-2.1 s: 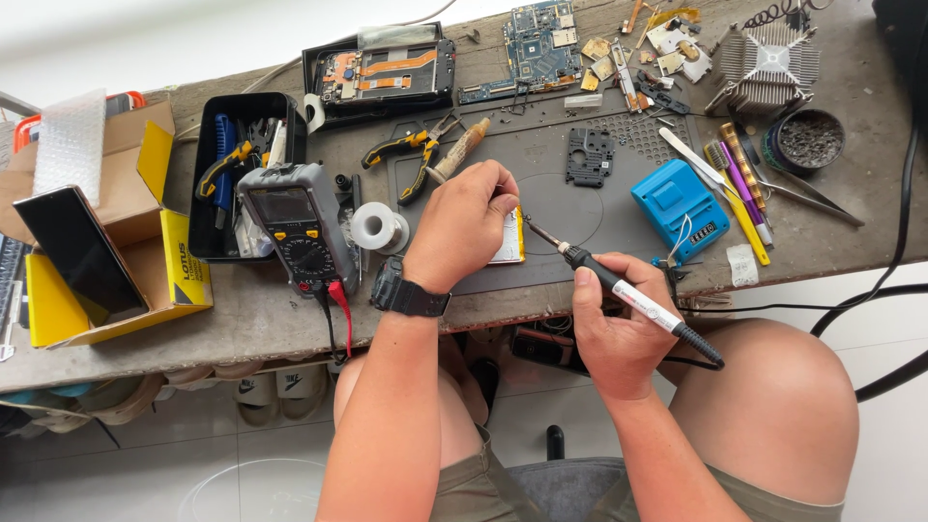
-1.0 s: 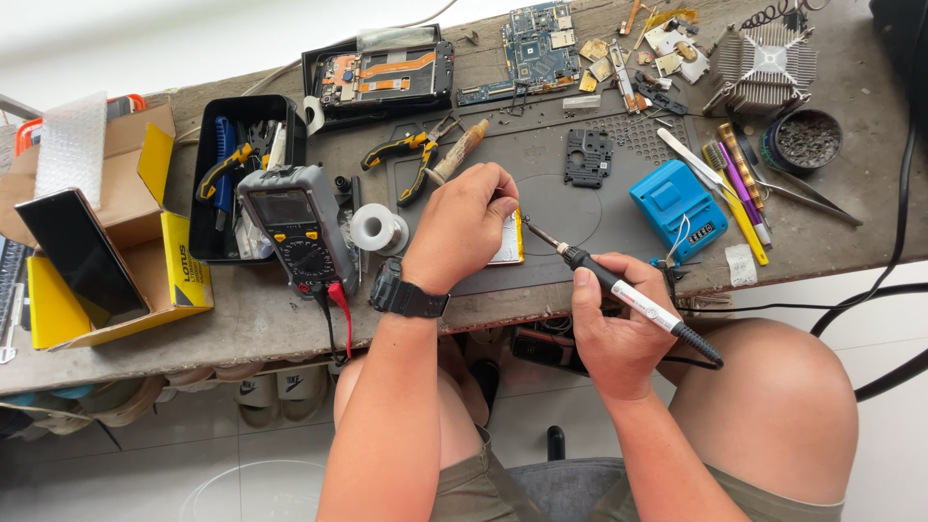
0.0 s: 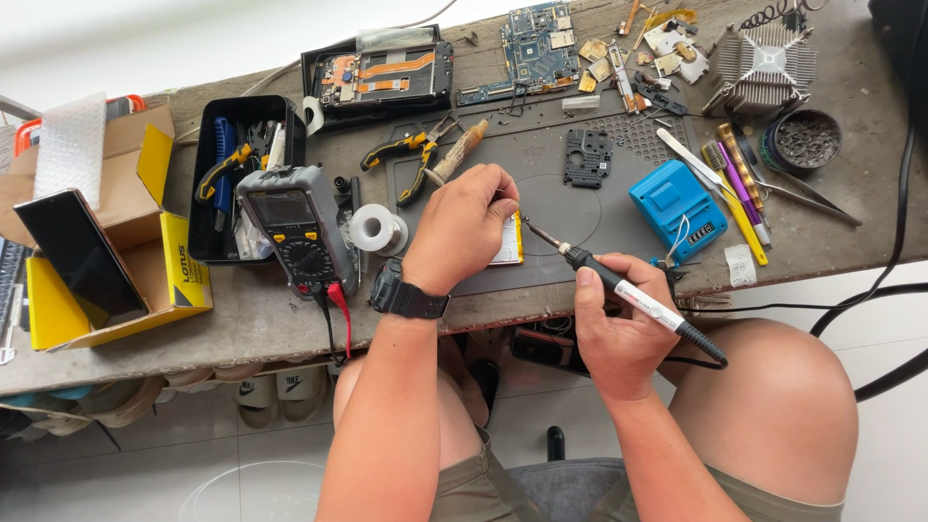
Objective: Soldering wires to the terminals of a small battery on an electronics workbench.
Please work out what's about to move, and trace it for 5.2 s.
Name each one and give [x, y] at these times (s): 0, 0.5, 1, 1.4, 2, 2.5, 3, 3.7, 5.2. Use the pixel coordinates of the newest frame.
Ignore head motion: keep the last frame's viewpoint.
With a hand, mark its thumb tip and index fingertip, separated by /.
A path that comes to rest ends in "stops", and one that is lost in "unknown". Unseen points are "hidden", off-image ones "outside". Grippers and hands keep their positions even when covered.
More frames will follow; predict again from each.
soldering iron with white and black handle: [622, 287] [619, 287] [620, 287] [620, 287] [620, 286] [620, 287] [620, 286] [620, 287] [671, 277]
left hand: [514, 200]/[511, 204] [514, 201]/[511, 204] [510, 194]/[508, 196] [510, 193]/[508, 195] [510, 194]/[508, 198] [510, 194]/[508, 198] [510, 194]/[508, 199] [509, 194]/[507, 198] [445, 192]/[448, 190]
right hand: [590, 266]/[610, 263] [587, 268]/[607, 264] [587, 267]/[607, 263] [587, 268]/[607, 264] [588, 266]/[606, 263] [588, 265]/[607, 262] [589, 265]/[607, 262] [587, 266]/[605, 263] [644, 252]/[652, 250]

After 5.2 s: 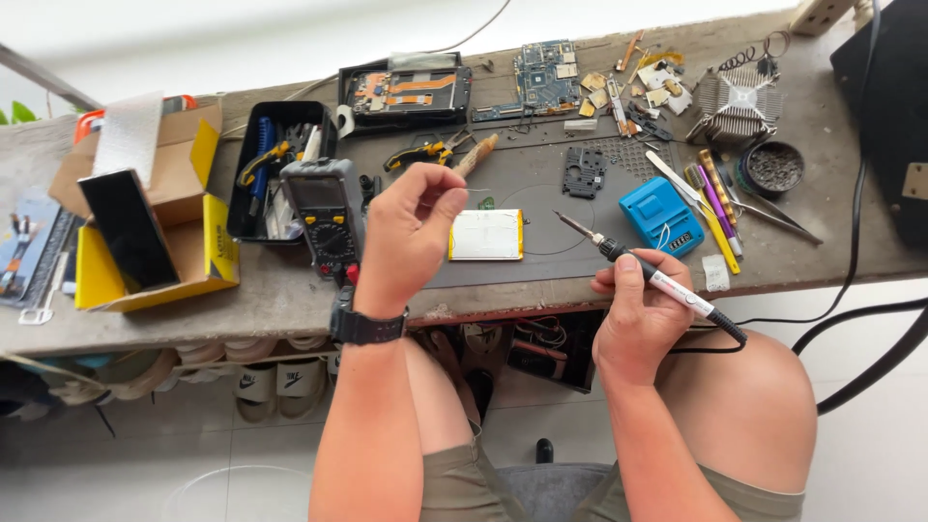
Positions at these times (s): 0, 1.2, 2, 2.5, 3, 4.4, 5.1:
soldering iron with white and black handle: [652, 277] [681, 279] outside outside outside [868, 35] [869, 38]
thin piece of solder wire: [476, 190] [434, 264] [461, 275] stops
left hand: [460, 187]/[462, 186] [406, 261]/[409, 245] [532, 315]/[542, 303] [526, 308]/[536, 298] [517, 307]/[526, 292] [509, 305]/[516, 292] [507, 307]/[514, 292]
right hand: [630, 254]/[637, 253] [659, 257]/[671, 256] outside outside [883, 38]/[904, 39] [839, 34]/[834, 48] [836, 42]/[835, 49]

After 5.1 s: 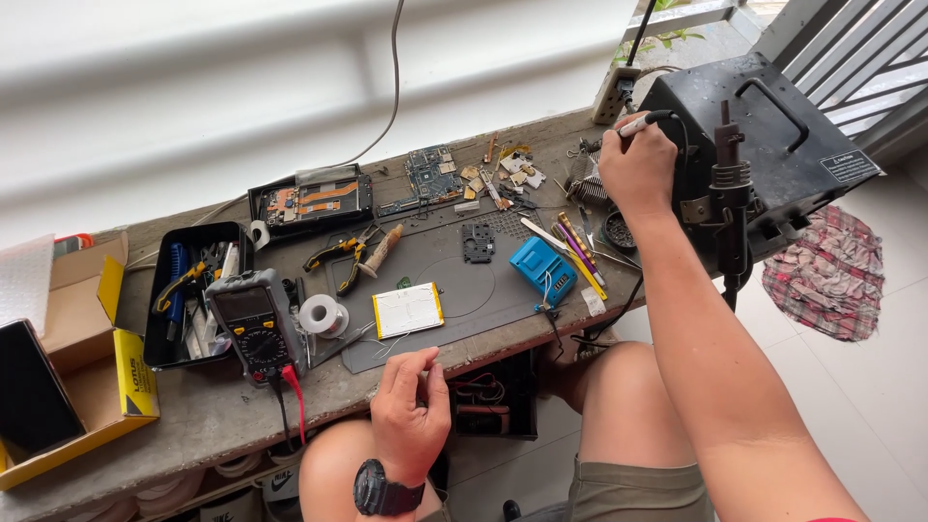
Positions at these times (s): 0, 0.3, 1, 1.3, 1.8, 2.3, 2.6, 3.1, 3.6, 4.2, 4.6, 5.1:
soldering iron with white and black handle: [629, 129] [634, 126] [655, 126] [655, 126] [655, 126] [655, 126] [654, 124] [667, 125] [783, 135] [927, 70] [911, 87] [922, 119]
finned metal heatsink stand with coil holder: [587, 184] [587, 184] [587, 184] [587, 184] [587, 184] [616, 166] [617, 165] [619, 162] [691, 191] [825, 132] [823, 143] [815, 148]
right hand: [613, 133]/[615, 136] [620, 130]/[619, 133] [625, 144]/[654, 139] [637, 206]/[636, 193] [596, 195]/[627, 174] [582, 180]/[638, 175] [583, 178]/[642, 171] [587, 174]/[657, 153] [639, 220]/[714, 170] [765, 158]/[819, 149] [766, 176]/[843, 120] [756, 168]/[842, 140]

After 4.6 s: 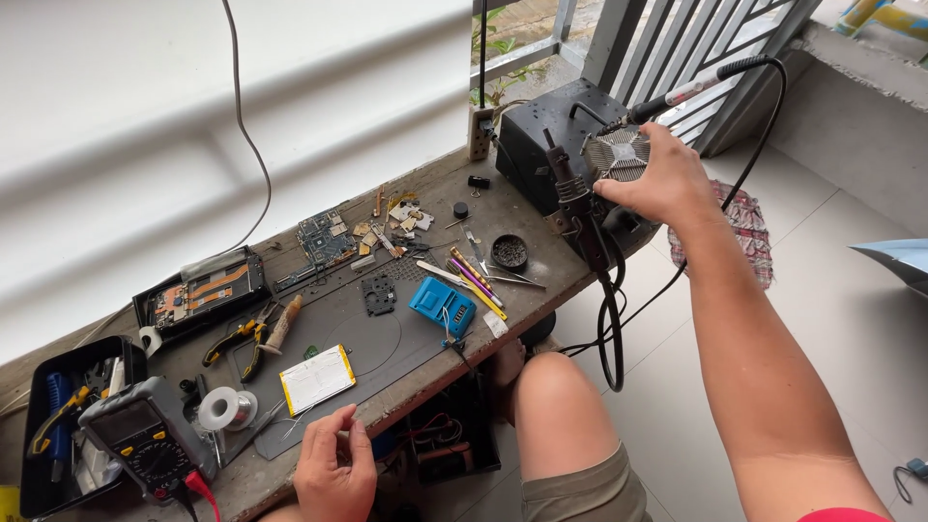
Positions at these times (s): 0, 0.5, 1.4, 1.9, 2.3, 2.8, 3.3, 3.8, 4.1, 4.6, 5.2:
soldering iron with white and black handle: [673, 97] [695, 118] [681, 78] [659, 82] [649, 78] [645, 85] stops
finned metal heatsink stand with coil holder: [619, 154] [622, 157] [605, 149] stops
left hand: [356, 422]/[353, 408] [358, 421]/[355, 409] [358, 423]/[357, 410] [361, 422]/[358, 409] [364, 424]/[360, 409] [365, 423]/[362, 408] [360, 405]/[359, 391] [263, 348]/[248, 324] [319, 362]/[315, 348] [399, 371]/[400, 357] [392, 363]/[388, 342]
right hand: [598, 185]/[645, 127] [591, 179]/[653, 142] [608, 181]/[620, 130] [610, 180]/[625, 130] [593, 175]/[634, 133] [600, 186]/[645, 148] [449, 307]/[446, 298] [408, 289]/[404, 288] [412, 299]/[407, 295] [438, 282]/[433, 277] [442, 281]/[439, 276]

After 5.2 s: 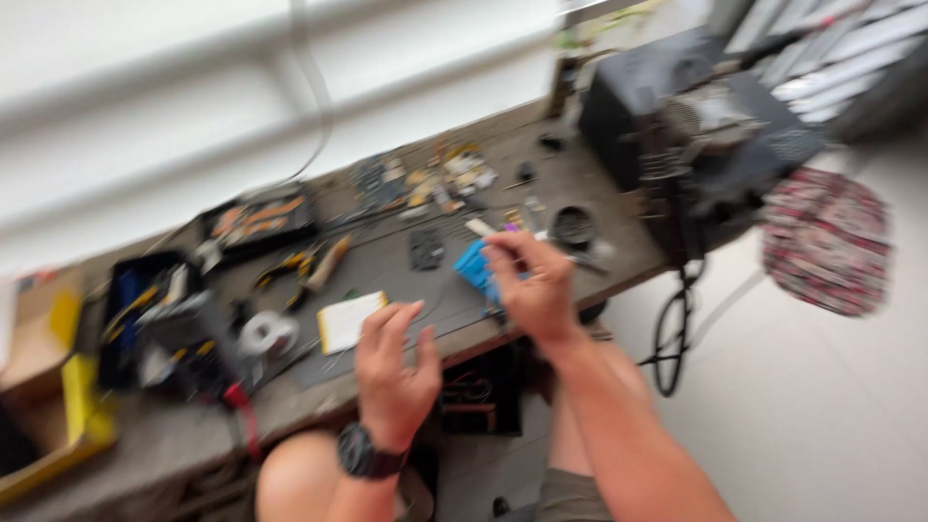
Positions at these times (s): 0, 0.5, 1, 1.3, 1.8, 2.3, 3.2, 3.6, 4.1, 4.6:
blue plastic battery adapter with wires: [476, 267] [476, 267] [476, 267] [476, 267] [476, 267] [476, 267] [476, 267] [478, 267] [450, 305] [529, 164]
thin piece of solder wire: [322, 368] [322, 368] [322, 368] [340, 388] hidden hidden hidden [263, 441] stops
slim metal tweezers: [288, 363] [288, 363] [288, 363] [288, 363] [288, 363] [269, 371] [510, 223] [510, 243] [510, 243] hidden
left hand: [421, 329]/[420, 307] [288, 346]/[278, 330] [246, 351]/[238, 339] [330, 388]/[336, 378] [303, 401]/[272, 407] [319, 400]/[309, 392] [368, 281]/[367, 276] [429, 301]/[428, 285] [441, 312]/[424, 270] [439, 271]/[413, 231]
right hand: [488, 251]/[486, 245] [400, 314]/[396, 313] [380, 296]/[373, 301] [362, 344]/[344, 336] [375, 305]/[362, 298] [290, 355]/[307, 343] [506, 259]/[518, 258] [475, 284]/[476, 237] [454, 300]/[445, 259] [557, 149]/[528, 153]

